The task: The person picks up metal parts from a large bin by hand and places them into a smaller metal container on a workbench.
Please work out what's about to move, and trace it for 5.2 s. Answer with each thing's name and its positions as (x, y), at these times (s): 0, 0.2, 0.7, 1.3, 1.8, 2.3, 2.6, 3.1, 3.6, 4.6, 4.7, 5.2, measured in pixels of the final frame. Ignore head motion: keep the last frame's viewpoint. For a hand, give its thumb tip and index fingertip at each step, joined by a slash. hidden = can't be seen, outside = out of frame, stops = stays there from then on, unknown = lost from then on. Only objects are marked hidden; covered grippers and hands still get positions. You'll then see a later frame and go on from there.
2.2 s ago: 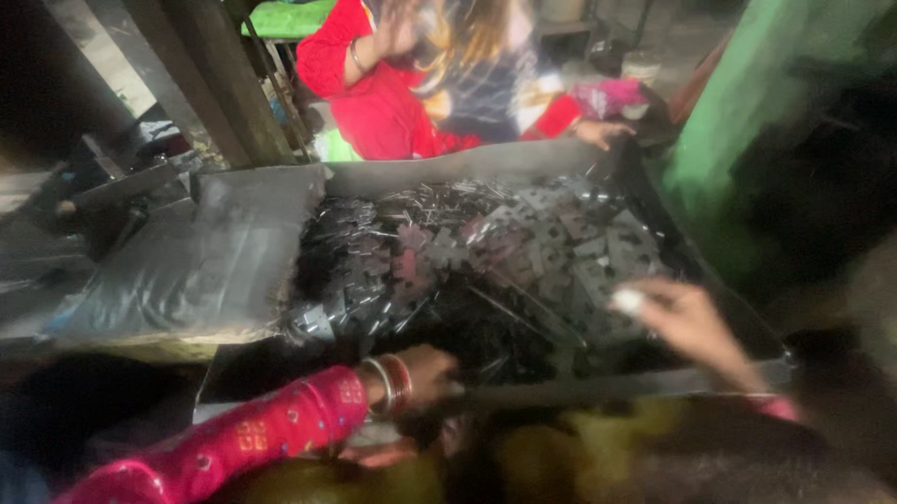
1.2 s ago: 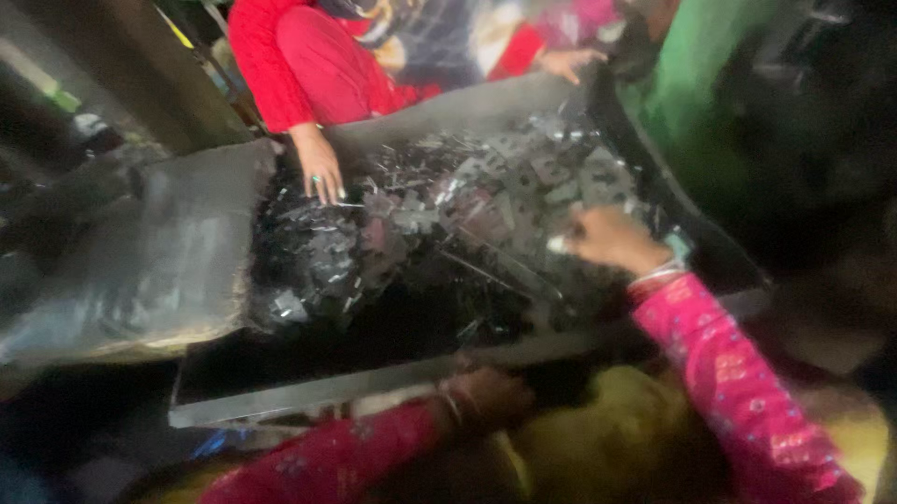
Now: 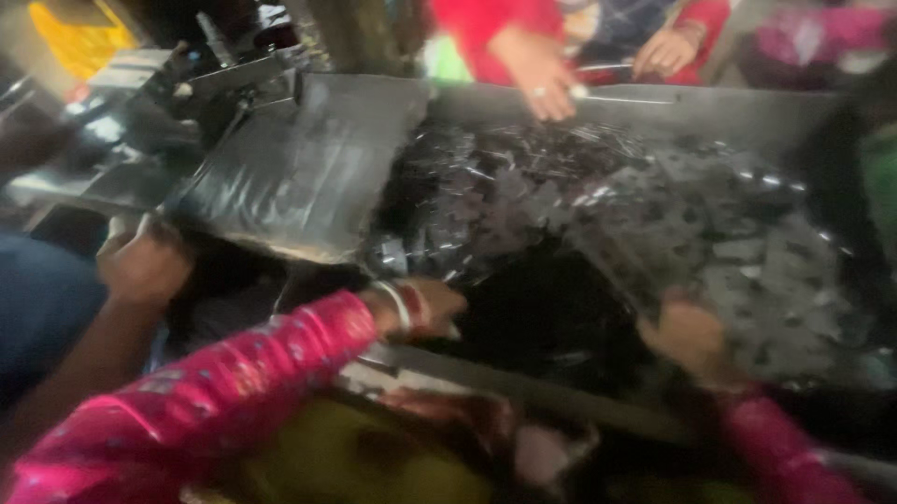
long metal tongs: (617, 277) (561, 248) (427, 195) (498, 303) (425, 256) (467, 290) (498, 315) (545, 262) (809, 295) (736, 296) stops
left hand: (453, 336)/(450, 316) (392, 302)/(376, 299) (398, 306)/(389, 311) (396, 306)/(386, 316) (390, 293)/(382, 296) (387, 294)/(378, 302) (393, 298)/(385, 306) (405, 298)/(399, 294) (402, 317)/(399, 315) (532, 282)/(541, 271) (536, 286)/(544, 273) (559, 242)/(559, 236)
right hand: (639, 317)/(670, 307) (596, 286)/(620, 271) (415, 225)/(419, 225) (553, 321)/(536, 284) (468, 289)/(457, 256) (462, 294)/(462, 286) (536, 343)/(519, 305) (588, 328)/(590, 288) (814, 363)/(876, 340) (700, 331)/(736, 335) (713, 318)/(736, 329) (676, 296)/(683, 296)

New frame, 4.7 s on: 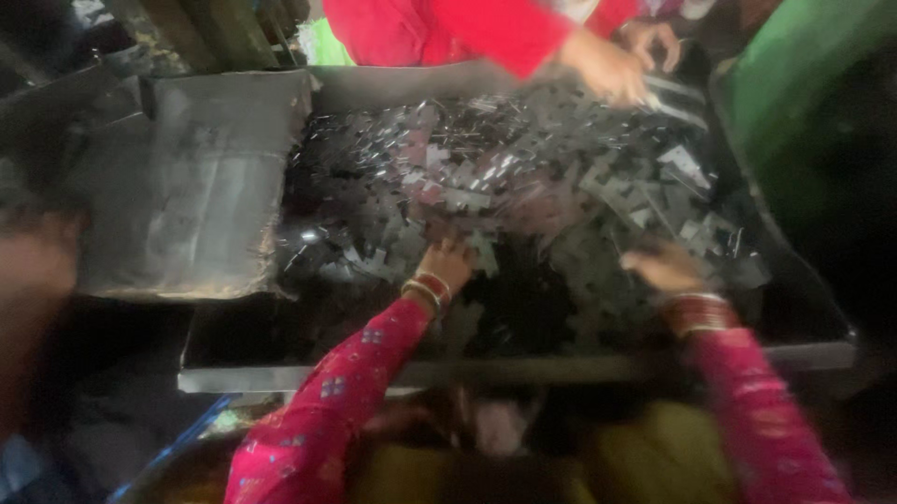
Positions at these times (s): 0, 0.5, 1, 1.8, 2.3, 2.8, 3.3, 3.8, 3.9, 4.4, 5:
notched steel hinge piece: hidden (482, 240) (493, 176) (166, 183) (168, 205) (168, 205) hidden hidden hidden hidden hidden
notched steel hinge piece: hidden hidden hidden hidden hidden hidden (477, 224) (480, 174) (499, 192) (372, 192) (178, 192)
bunch of steel hinge plates: hidden hidden hidden hidden hidden hidden hidden (655, 234) (630, 254) (623, 249) (614, 243)
left hand: (464, 263)/(468, 248) (477, 216)/(476, 210) (468, 191)/(482, 172) (200, 164)/(195, 167) (429, 211)/(418, 204) (487, 276)/(495, 262) (476, 220)/(473, 208) (457, 176)/(457, 159) (490, 194)/(493, 181) (360, 172)/(363, 178) (398, 183)/(396, 188)
right hand: (625, 256)/(644, 260) (591, 243)/(597, 242) (573, 247)/(572, 252) (604, 290)/(610, 278) (606, 273)/(606, 265) (683, 222)/(676, 204) (528, 313)/(531, 295) (664, 218)/(641, 217) (635, 231)/(618, 231) (618, 289)/(627, 282) (614, 239)/(606, 230)

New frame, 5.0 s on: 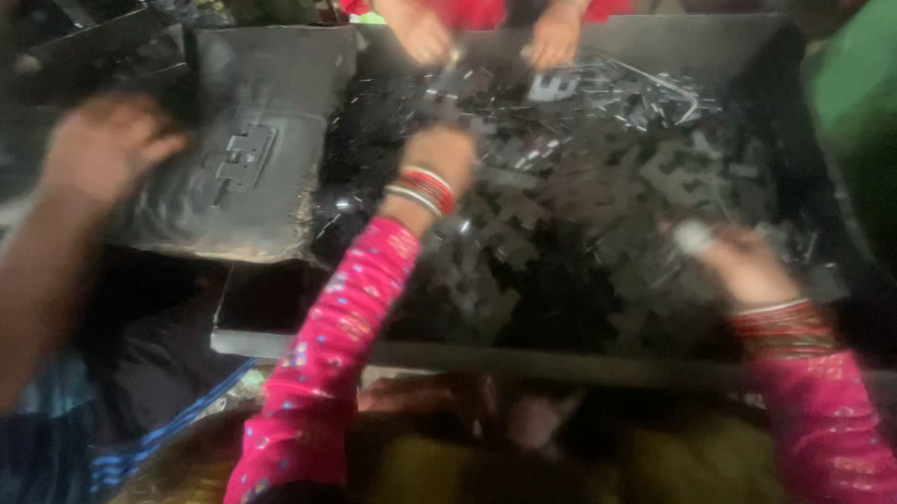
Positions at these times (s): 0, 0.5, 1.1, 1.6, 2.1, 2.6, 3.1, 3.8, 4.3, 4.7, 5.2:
notched steel hinge piece: hidden hidden (527, 189) (582, 224) (562, 239) (561, 245) (577, 236) (603, 223) (427, 185) (270, 150) (270, 150)
bunch of steel hinge plates: (684, 241) (595, 276) (730, 238) (631, 250) (611, 261) (725, 237) (645, 244) (643, 250) (672, 241) (704, 231) (762, 213)
left hand: (459, 158)/(456, 162) (528, 258)/(527, 255) (500, 184)/(511, 158) (587, 238)/(583, 231) (552, 251)/(549, 241) (555, 258)/(552, 239) (557, 255)/(552, 245) (607, 243)/(594, 235) (309, 115)/(305, 110) (439, 138)/(437, 135) (546, 261)/(543, 248)
right hand: (687, 235)/(674, 226) (584, 291)/(607, 293) (741, 217)/(716, 212) (635, 243)/(619, 267) (606, 267)/(611, 254) (714, 233)/(713, 217) (635, 257)/(628, 245) (650, 234)/(651, 260) (623, 267)/(642, 263) (642, 236)/(659, 220) (732, 228)/(725, 196)

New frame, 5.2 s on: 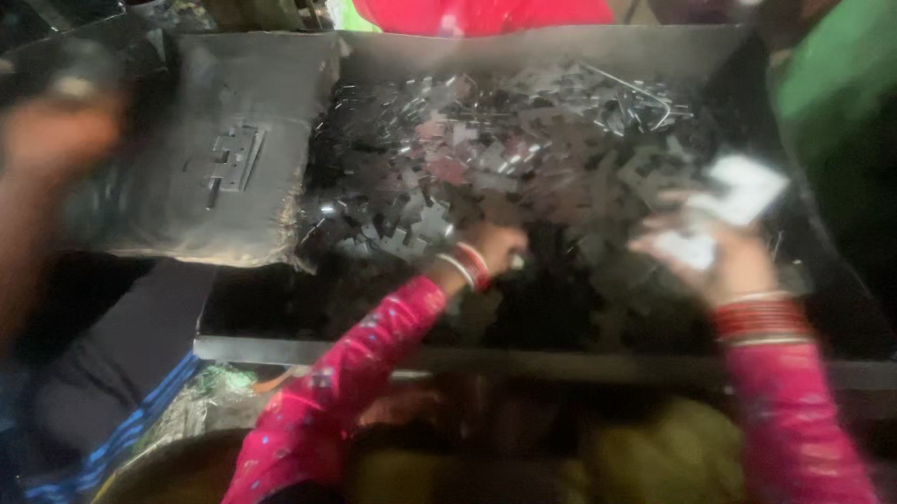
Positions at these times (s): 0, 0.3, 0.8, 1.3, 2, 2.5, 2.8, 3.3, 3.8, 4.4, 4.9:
notched steel hinge piece: hidden (504, 216) (502, 221) (533, 236) (208, 163) (242, 164) stops
notched steel hinge piece: hidden hidden hidden hidden hidden hidden hidden (530, 209) (573, 241) (520, 192) (381, 179)
bunch of steel hinge plates: (718, 213) (688, 225) (650, 240) (622, 251) (653, 244) (677, 238) (588, 254) (584, 245) (592, 236) hidden hidden
left hand: (520, 264)/(517, 252) (506, 208)/(511, 197) (500, 211)/(503, 201) (546, 215)/(550, 218) (244, 153)/(226, 141) (495, 238)/(490, 230) (499, 257)/(505, 245) (514, 191)/(521, 200) (574, 258)/(570, 230) (512, 210)/(510, 194) (282, 131)/(279, 124)
right hand: (692, 227)/(684, 198) (536, 302)/(543, 288) (526, 301)/(532, 292) (629, 233)/(608, 238) (636, 267)/(654, 247) (680, 218)/(662, 230) (574, 257)/(595, 254) (580, 243)/(591, 239) (601, 230)/(593, 250) (585, 286)/(584, 270) (591, 278)/(586, 252)

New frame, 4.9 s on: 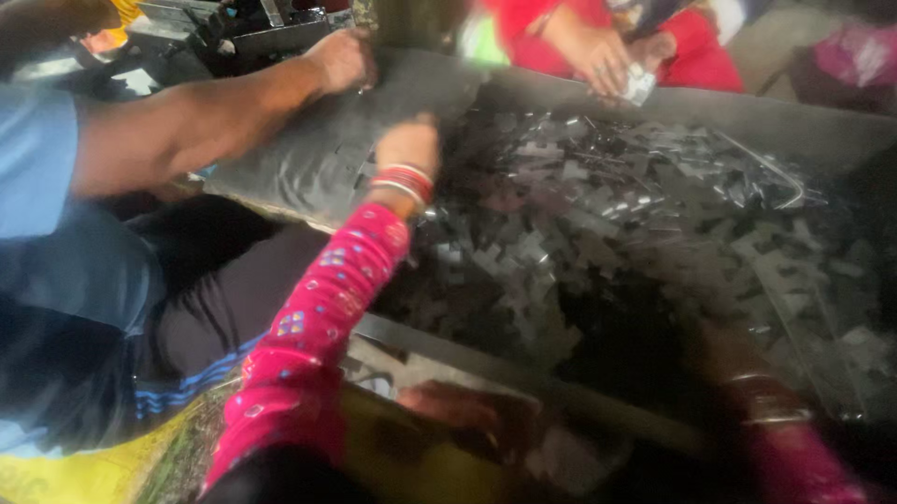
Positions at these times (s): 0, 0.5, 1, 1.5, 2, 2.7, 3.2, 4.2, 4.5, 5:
notched steel hinge piece: (498, 198) (380, 164) (380, 164) (380, 164) (380, 164) (380, 164) hidden hidden hidden hidden
notched steel hinge piece: hidden hidden hidden (591, 300) (609, 264) (617, 292) (606, 256) (376, 153) stops
bunch of steel hinge plates: hidden hidden (782, 294) (801, 301) (820, 308) (690, 328) (713, 311) (769, 268) (810, 290) hidden
left hand: (423, 140)/(422, 133) (459, 163)/(459, 167) (571, 339)/(564, 335) (585, 281)/(588, 258) (607, 241)/(615, 266) (604, 299)/(604, 279) (592, 283)/(598, 263) (495, 190)/(491, 165) (562, 335)/(558, 332) (583, 299)/(581, 302)
right hand: (689, 343)/(687, 313) (780, 294)/(807, 283) (754, 286)/(731, 288) (615, 363)/(620, 351) (816, 285)/(797, 284) (677, 330)/(697, 327) (678, 339)/(692, 324) (809, 286)/(811, 265) (820, 291)/(809, 263) (617, 364)/(612, 350)

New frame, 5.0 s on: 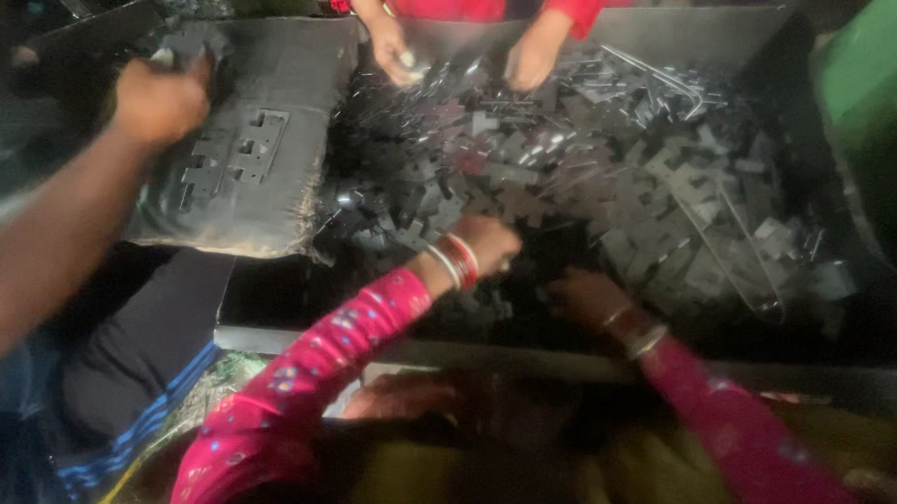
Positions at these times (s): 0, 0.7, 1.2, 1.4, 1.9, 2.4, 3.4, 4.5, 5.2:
notched steel hinge piece: hidden (567, 260) (511, 189) (408, 117) (250, 146) stops
notched steel hinge piece: hidden hidden hidden hidden hidden hidden (515, 231) (240, 146) hidden
bunch of steel hinge plates: hidden hidden hidden hidden hidden (693, 215) (606, 231) hidden hidden
left hand: (508, 253)/(507, 256) (581, 277)/(567, 249) (511, 209)/(509, 200) (410, 136)/(407, 125) (351, 110)/(343, 95) (480, 267)/(477, 264) (521, 206)/(518, 210) (258, 128)/(243, 122) (539, 248)/(553, 231)
right hand: (556, 307)/(550, 294) (586, 237)/(577, 242) (646, 254)/(660, 260) (655, 252)/(675, 250) (688, 202)/(695, 204) (688, 196)/(660, 205) (600, 232)/(575, 236) (645, 256)/(656, 250) (548, 288)/(545, 259)

